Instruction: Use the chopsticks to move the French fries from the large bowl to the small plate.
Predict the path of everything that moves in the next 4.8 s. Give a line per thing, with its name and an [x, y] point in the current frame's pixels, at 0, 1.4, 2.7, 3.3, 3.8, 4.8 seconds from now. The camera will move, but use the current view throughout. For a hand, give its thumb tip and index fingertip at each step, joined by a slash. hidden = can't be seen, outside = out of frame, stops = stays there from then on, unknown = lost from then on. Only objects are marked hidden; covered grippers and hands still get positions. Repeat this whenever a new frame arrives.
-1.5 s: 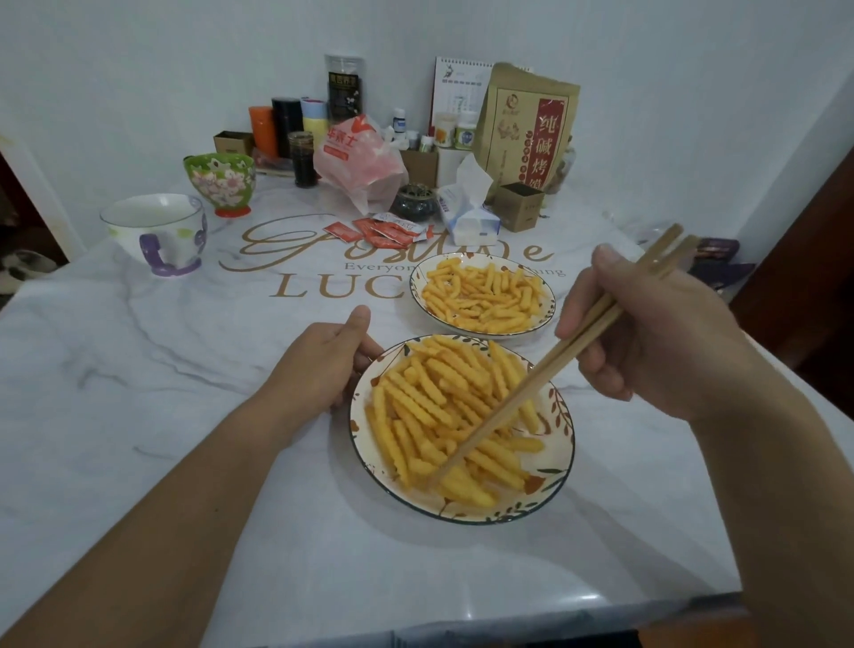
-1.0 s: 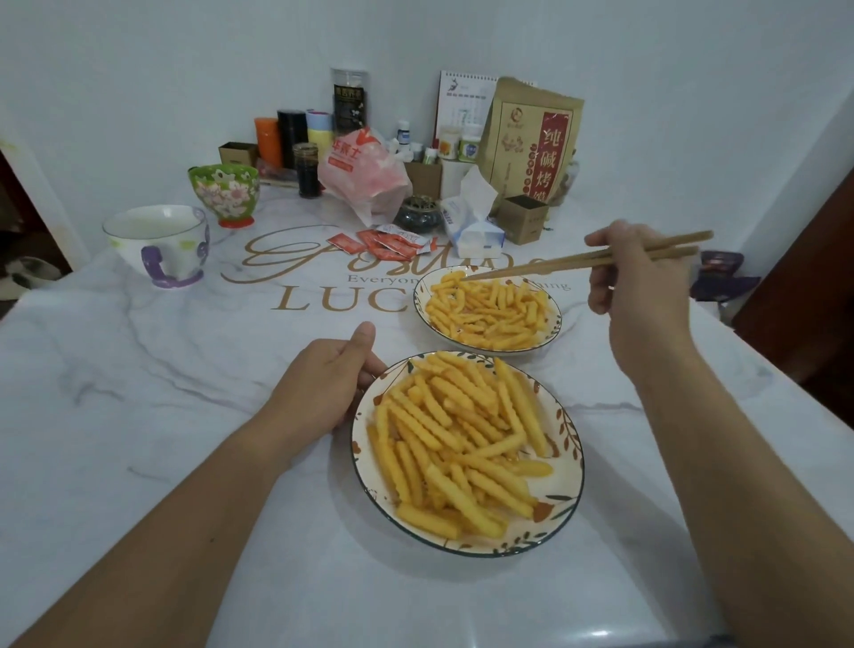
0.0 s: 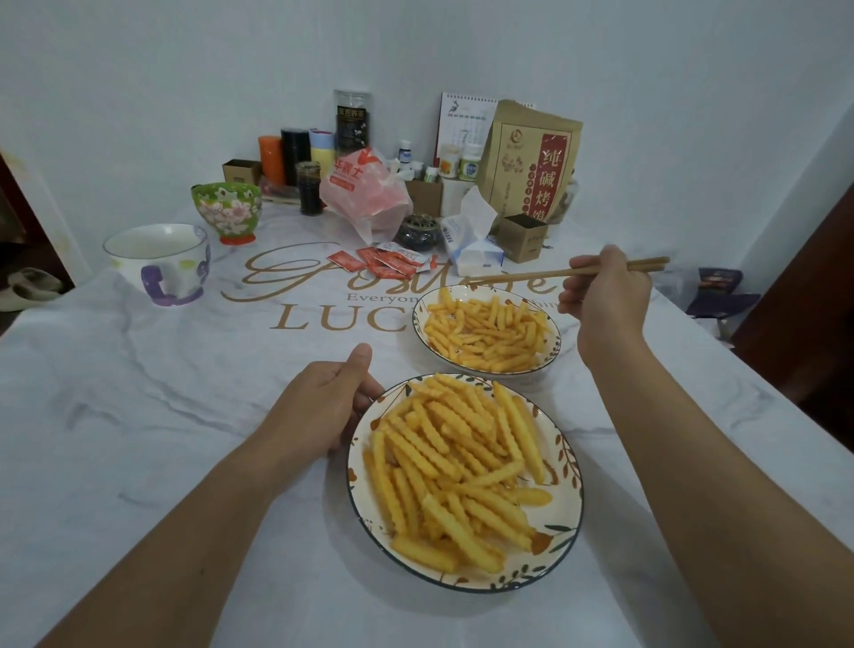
wooden chopsticks: [566, 273] [657, 313] [609, 298] [676, 376] [600, 306] [596, 302]
long thin French fry: hidden hidden [505, 282] [549, 463] [542, 480] [542, 480]
right hand: [606, 257]/[571, 267] [717, 263]/[691, 299] [660, 278]/[607, 292] [731, 298]/[706, 349] [645, 273]/[609, 296] [630, 271]/[590, 296]

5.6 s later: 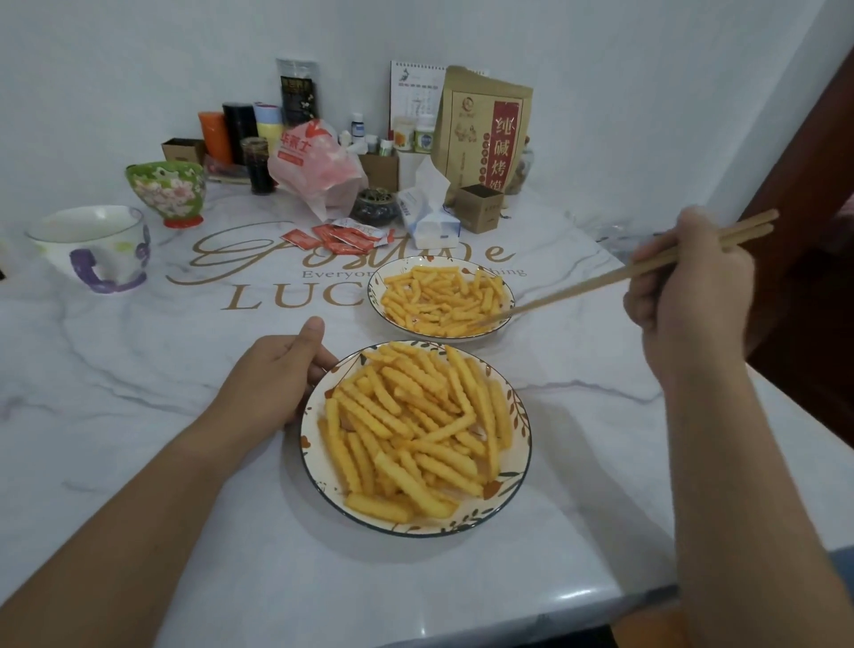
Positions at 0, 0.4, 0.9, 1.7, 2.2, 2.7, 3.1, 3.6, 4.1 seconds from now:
wooden chopsticks: [624, 273] [540, 271] [495, 231] [509, 275] [511, 239] [453, 244] [524, 222] [530, 269] [497, 266]
crinkle-cut French fry: hidden hidden [460, 283] [428, 408] [426, 421] stops
curved crinkle-cut French fry: hidden hidden hidden hidden hidden [410, 284] [426, 264] [430, 407] [430, 407]
left hand: [314, 312]/[342, 365] [328, 325]/[339, 374] [320, 315]/[346, 367] [316, 314]/[347, 364] stops
right hand: [681, 216]/[641, 256] [569, 235]/[541, 265] [498, 186]/[494, 223] [503, 185]/[504, 249] [533, 189]/[507, 233] [459, 210]/[444, 243] [554, 180]/[520, 213] [537, 194]/[538, 242] [520, 232]/[492, 261]

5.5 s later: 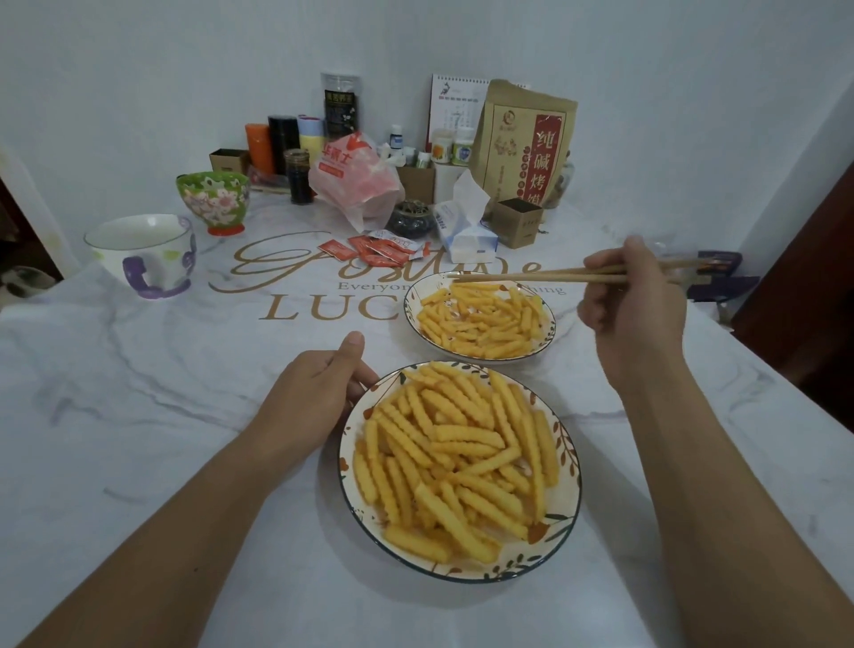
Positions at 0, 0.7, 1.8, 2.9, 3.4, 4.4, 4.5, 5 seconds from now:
wooden chopsticks: [584, 274] [511, 272] [571, 244] [530, 283] [518, 283] [551, 265] [564, 260] [528, 325]
long crinkle-cut French fry: hidden [467, 291] [384, 467] stops
pale French fry: hidden hidden hidden [438, 294] [436, 290] [447, 262] [443, 257] [403, 467]
right hand: [626, 241]/[585, 269] [518, 237]/[517, 271] [606, 206]/[569, 238] [557, 252]/[529, 272] [541, 266]/[517, 276] [595, 243]/[555, 260] [618, 238]/[579, 256] [551, 253]/[542, 300]

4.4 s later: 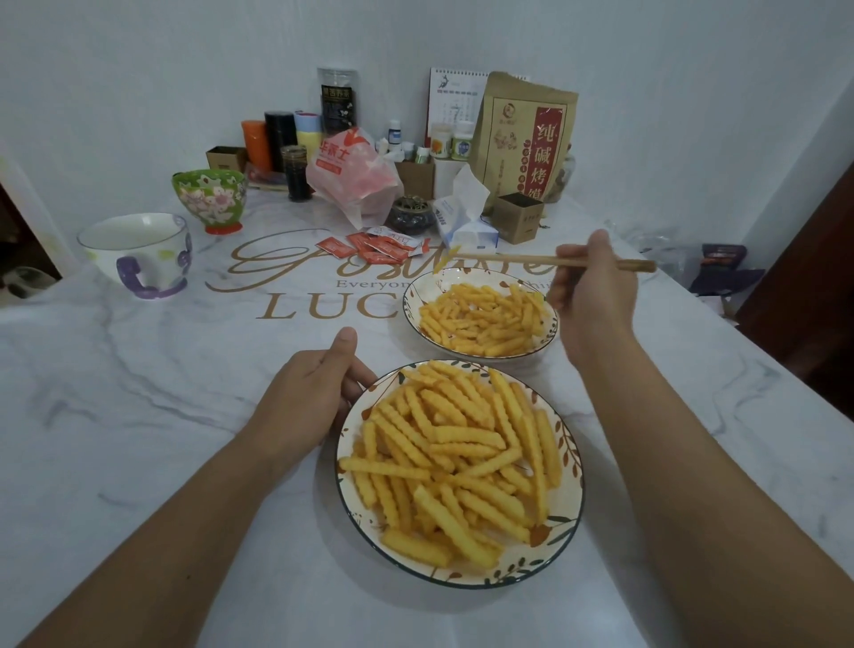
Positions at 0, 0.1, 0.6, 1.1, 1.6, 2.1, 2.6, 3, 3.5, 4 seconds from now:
wooden chopsticks: [552, 261] [566, 256] [529, 323] [562, 284] [542, 285] [539, 284] [558, 282] [573, 274] [565, 269] [548, 284]
pale French fry: [446, 259] [442, 253] [402, 468] stops
short French fry: hidden hidden hidden hidden hidden hidden [470, 289] [448, 288] [370, 448] [370, 448]
right hand: [598, 237]/[557, 255] [621, 232]/[581, 251] [552, 249]/[543, 297] [575, 258]/[549, 276] [550, 264]/[528, 281] [558, 257]/[535, 277] [583, 245]/[553, 274] [629, 233]/[591, 264] [603, 228]/[591, 256] [560, 263]/[546, 278]

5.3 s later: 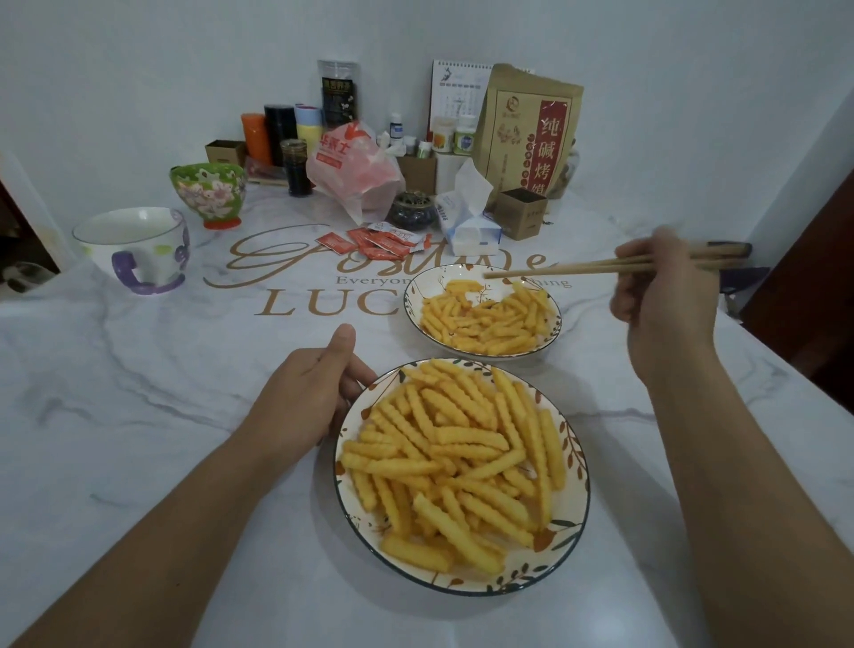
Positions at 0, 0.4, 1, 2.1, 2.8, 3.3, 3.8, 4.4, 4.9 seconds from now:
wooden chopsticks: [614, 266] [607, 272] [587, 275] [631, 273] [626, 320] [654, 289] [648, 286] [666, 282] [564, 336]
golden French fry: hidden hidden [457, 288] [402, 452] stops
crinkle-cut French fry: hidden hidden hidden hidden hidden hidden hidden [503, 287] [390, 423]
left hand: [341, 322]/[375, 381] [341, 322]/[374, 380] [342, 323]/[376, 381] [340, 322]/[375, 380] [364, 351]/[380, 391] [372, 391]/[382, 424] [359, 405]/[385, 415] [352, 366]/[386, 387] [318, 370]/[327, 348]
right hand: [653, 233]/[622, 256] [633, 233]/[599, 262] [651, 232]/[607, 263] [656, 241]/[621, 264] [672, 234]/[636, 302] [712, 247]/[676, 278] [680, 240]/[644, 273] [715, 259]/[684, 272] [608, 261]/[592, 314]

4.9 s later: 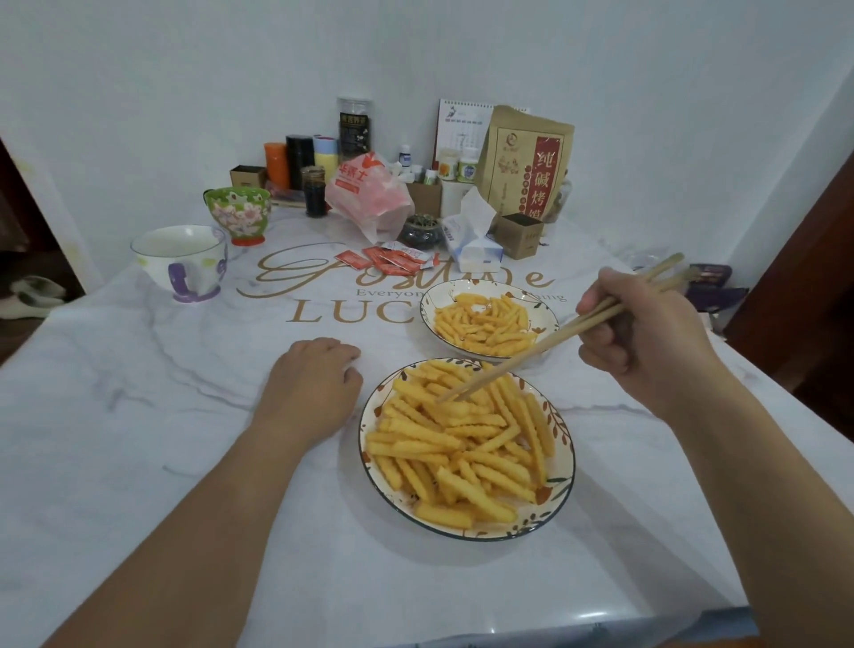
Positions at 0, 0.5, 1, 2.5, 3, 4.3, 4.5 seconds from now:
wooden chopsticks: [563, 334] [593, 290] [534, 273] [531, 264] [530, 262] [541, 263] [527, 263]
left hand: [348, 367]/[354, 350] [346, 360]/[346, 370] [351, 357]/[355, 360] [380, 379]/[398, 397] [378, 377]/[397, 393] [377, 379]/[399, 392] [381, 377]/[403, 389]
right hand: [598, 273]/[586, 314] [619, 267]/[599, 282] [548, 246]/[531, 265] [543, 245]/[528, 257] [553, 219]/[531, 254] [553, 239]/[536, 259] [536, 238]/[523, 259]

